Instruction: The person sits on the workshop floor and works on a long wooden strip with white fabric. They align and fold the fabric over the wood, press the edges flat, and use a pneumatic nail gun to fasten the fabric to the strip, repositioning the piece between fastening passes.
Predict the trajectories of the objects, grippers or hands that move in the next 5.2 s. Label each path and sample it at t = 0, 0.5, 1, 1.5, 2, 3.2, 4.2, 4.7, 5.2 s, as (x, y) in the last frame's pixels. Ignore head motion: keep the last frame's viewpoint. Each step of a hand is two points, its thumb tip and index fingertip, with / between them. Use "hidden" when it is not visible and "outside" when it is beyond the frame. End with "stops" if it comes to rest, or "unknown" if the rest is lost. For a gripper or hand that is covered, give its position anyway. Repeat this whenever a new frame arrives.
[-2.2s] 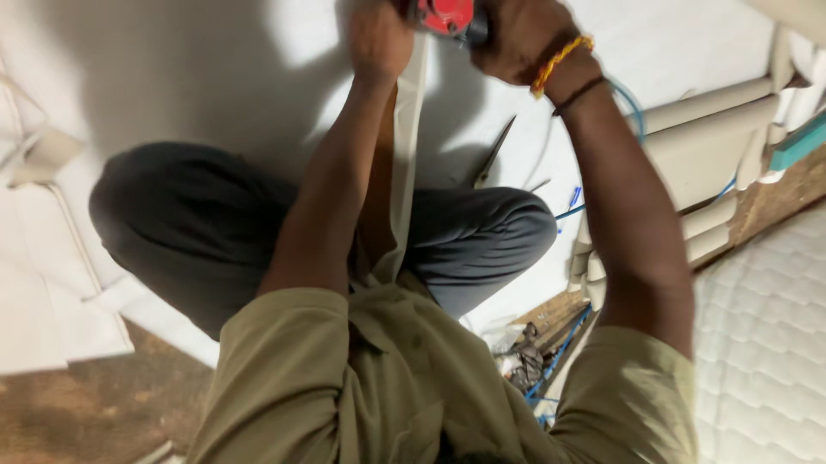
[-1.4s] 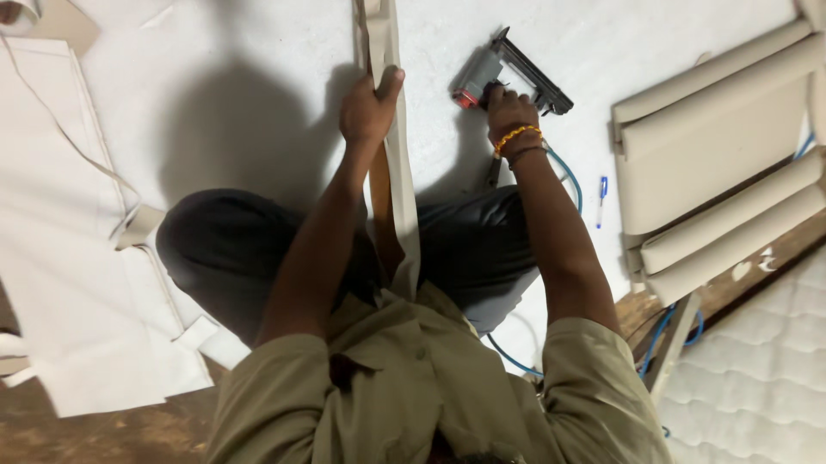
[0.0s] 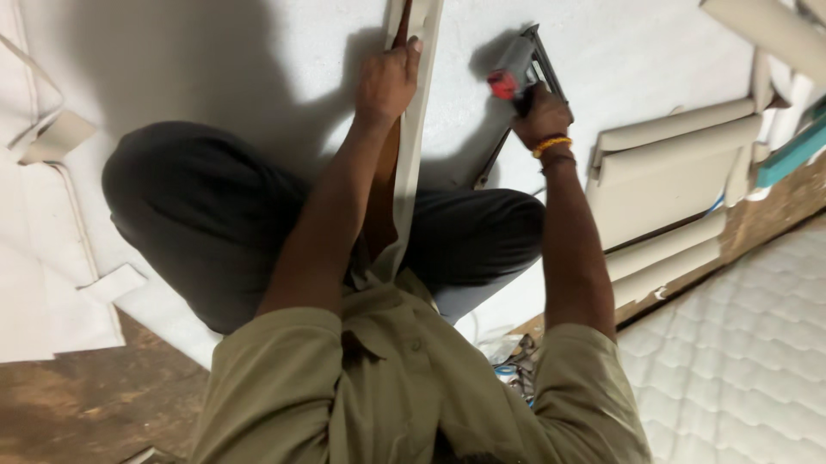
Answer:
wooden strip wrapped in white fabric: (405, 116) (411, 118) (405, 106) (402, 89) (375, 81) (418, 81) (368, 155) stops
grey and red pneumatic nail gun: (527, 77) (462, 73) (551, 47) (547, 92) stops
blue air hose: (568, 219) (571, 243) (567, 218) (559, 210) stops
left hand: (419, 38)/(411, 65) (419, 49)/(417, 55) (414, 19)/(404, 37) (401, 84)/(380, 77) (391, 95)/(368, 31) (423, 27)/outside (391, 102)/(383, 58) (412, 79)/(414, 41) (389, 172)/(388, 80)
right hand: (509, 100)/(522, 86) (487, 104)/(483, 77) (538, 63)/(572, 29) (455, 76)/(479, 52) (417, 40)/(407, 54) outside (437, 60)/(395, 72) (431, 69)/(390, 82) (422, 73)/(383, 84)

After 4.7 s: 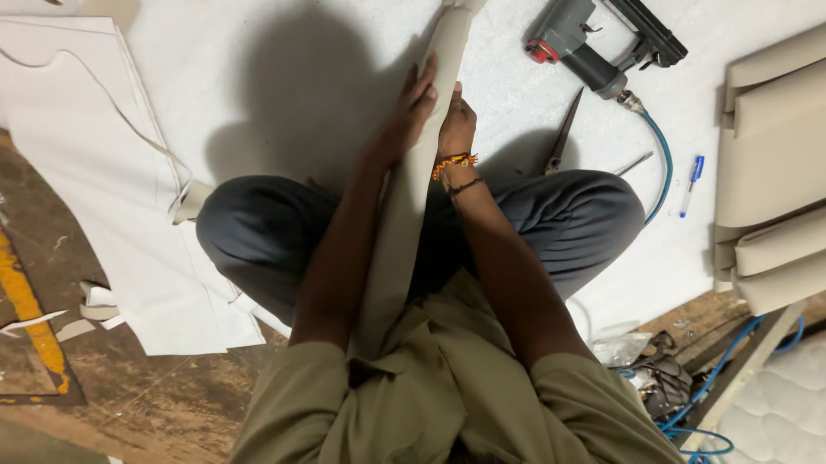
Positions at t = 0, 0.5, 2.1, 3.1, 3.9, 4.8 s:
wooden strip wrapped in white fabric: (413, 168) (414, 165) (402, 162) (389, 157) (392, 160) (411, 154)
grey and red pneumatic nail gun: (604, 39) (604, 39) (604, 39) (607, 47) (486, 96) (551, 37)
blue air hose: (667, 180) (667, 180) (667, 180) (673, 168) (578, 410) (615, 151)
left hand: (441, 81)/(439, 40) (437, 179)/(414, 90) (442, 86)/(452, 45) (407, 100)/(414, 63) (413, 101)/(411, 66) (428, 100)/(402, 59)
right hand: (462, 63)/(426, 89) (454, 70)/(421, 91) (453, 75)/(427, 82) (565, 49)/(586, 24) (493, 111)/(493, 94) (528, 56)/(534, 27)

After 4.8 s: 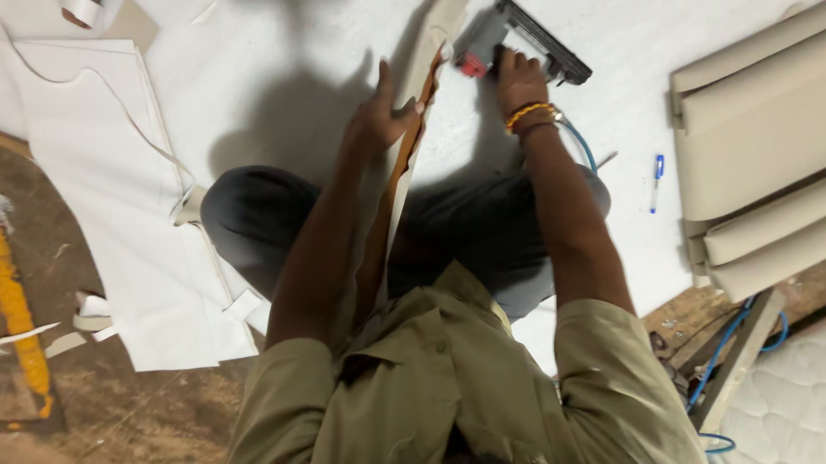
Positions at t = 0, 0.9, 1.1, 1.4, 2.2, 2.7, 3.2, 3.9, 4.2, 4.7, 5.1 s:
wooden strip wrapped in white fabric: (400, 157) (387, 198) (377, 198) (350, 216) (343, 320) (387, 291) (383, 209) (364, 223) (364, 215) (380, 241) (362, 279)
grey and red pneumatic nail gun: (519, 49) (526, 83) stops
blue air hose: (585, 148) (575, 152) (575, 152) (575, 152) (575, 152) (560, 307) (681, 331) (613, 282) (585, 219) stops
left hand: (414, 107)/(391, 73) (408, 187)/(416, 132) (395, 171)/(399, 118) (339, 160)/(338, 126) (339, 367)/(338, 282) (379, 328)/(385, 256) (362, 281)/(364, 221) (356, 217)/(353, 167) (366, 195)/(355, 145) (393, 286)/(357, 212) (360, 326)/(345, 252)
right hand: (501, 69)/(504, 44) (417, 133)/(429, 125) (394, 148)/(409, 118) (376, 203)/(402, 155) (562, 365)/(565, 357) (522, 333)/(524, 316) (726, 354)/(730, 351) (641, 308)/(612, 301) (560, 263)/(554, 255) (397, 236)/(393, 216) (382, 276)/(357, 258)

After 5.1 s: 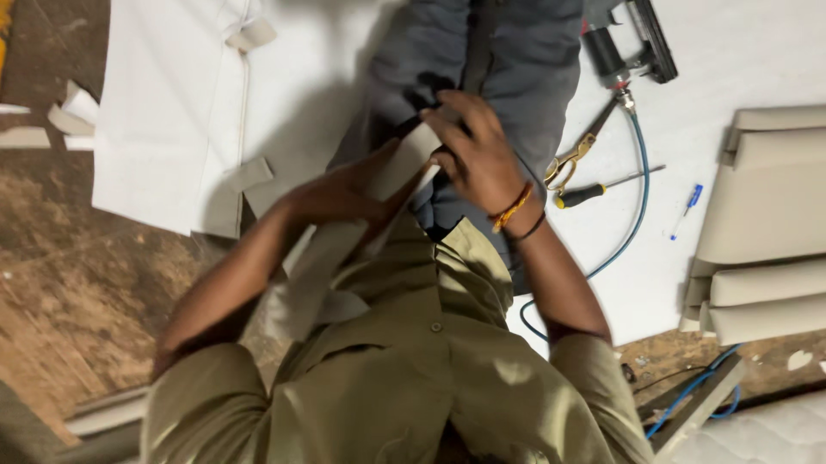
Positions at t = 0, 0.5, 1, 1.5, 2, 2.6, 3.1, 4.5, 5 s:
wooden strip wrapped in white fabric: (407, 161) (409, 135) (410, 127) (413, 113) (400, 136) (408, 155) (433, 126) (451, 110) (459, 114)
left hand: (380, 216)/(390, 140) (402, 148)/(396, 113) (408, 123)/(401, 116) (416, 156)/(417, 143) (421, 163)/(414, 155) (393, 204)/(394, 135) (411, 206)/(405, 136) (460, 135)/(447, 121) (451, 61)/(469, 56)
right hand: (432, 161)/(427, 117) (427, 132)/(411, 122) (432, 111)/(423, 100) (431, 142)/(427, 121) (427, 132)/(417, 146) (433, 146)/(424, 161) (454, 117)/(440, 124) (478, 94)/(464, 107) (494, 95)/(477, 105)

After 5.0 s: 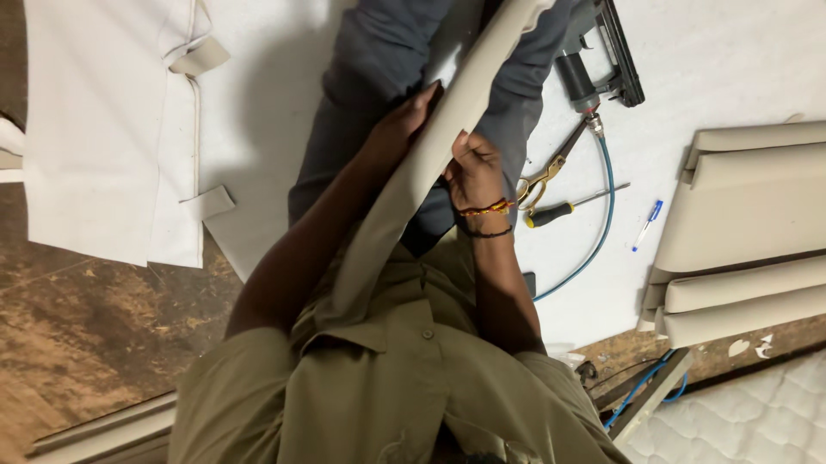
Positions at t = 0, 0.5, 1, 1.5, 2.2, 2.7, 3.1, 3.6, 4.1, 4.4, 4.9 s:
wooden strip wrapped in white fabric: (430, 148) (426, 132) (419, 135) (424, 136) (421, 122) (422, 125) (427, 123) (427, 121) (441, 110) (436, 112) (435, 115)
grey and red pneumatic nail gun: (596, 54) (596, 54) (596, 54) (596, 54) (596, 54) (596, 54) (596, 54) (596, 54) (597, 51) (610, 52) (558, 94)
blue air hose: (595, 251) (595, 251) (595, 251) (595, 251) (595, 251) (595, 251) (595, 251) (595, 251) (595, 251) (578, 274) (581, 251)
left hand: (420, 96)/(439, 84) (428, 154)/(435, 101) (419, 155)/(414, 98) (428, 190)/(423, 110) (424, 118)/(403, 103) (400, 107)/(391, 107) (410, 111)/(409, 104) (431, 138)/(426, 120) (445, 158)/(427, 132) (446, 156)/(423, 134) (447, 156)/(426, 116)
right hand: (464, 132)/(448, 140) (430, 135)/(426, 152) (424, 135)/(438, 153) (435, 144)/(429, 150) (421, 103)/(406, 97) (414, 87)/(408, 88) (422, 96)/(422, 91) (441, 120)/(426, 105) (558, 75)/(593, 56) (592, 65)/(618, 48) (557, 132)/(559, 122)

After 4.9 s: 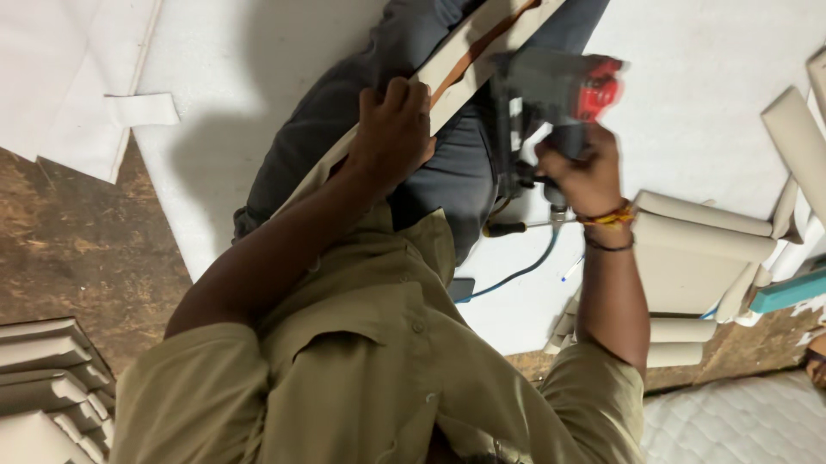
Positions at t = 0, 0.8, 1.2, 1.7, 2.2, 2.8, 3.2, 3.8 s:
wooden strip wrapped in white fabric: (432, 97) (426, 97) (439, 92) (449, 112) (441, 109) (441, 82) (429, 96) (425, 95)
grey and red pneumatic nail gun: (558, 116) (481, 122) (618, 114) (598, 115) (606, 120) stops
blue air hose: (529, 269) (531, 278) (536, 265) (485, 299) (533, 272) stops
left hand: (432, 142)/(424, 95) (423, 120)/(423, 120) (431, 153)/(418, 94) (419, 166)/(434, 92) (431, 144)/(439, 84) (455, 118)/(486, 17) (460, 108)/outside (463, 105)/outside
right hand: (542, 153)/(547, 144) (488, 156)/(487, 126) (588, 138)/(627, 120) (588, 111)/(601, 98) (532, 25)/(500, 43) (544, 9)/(493, 28) (533, 19)/(490, 27) (526, 24)/(489, 25)

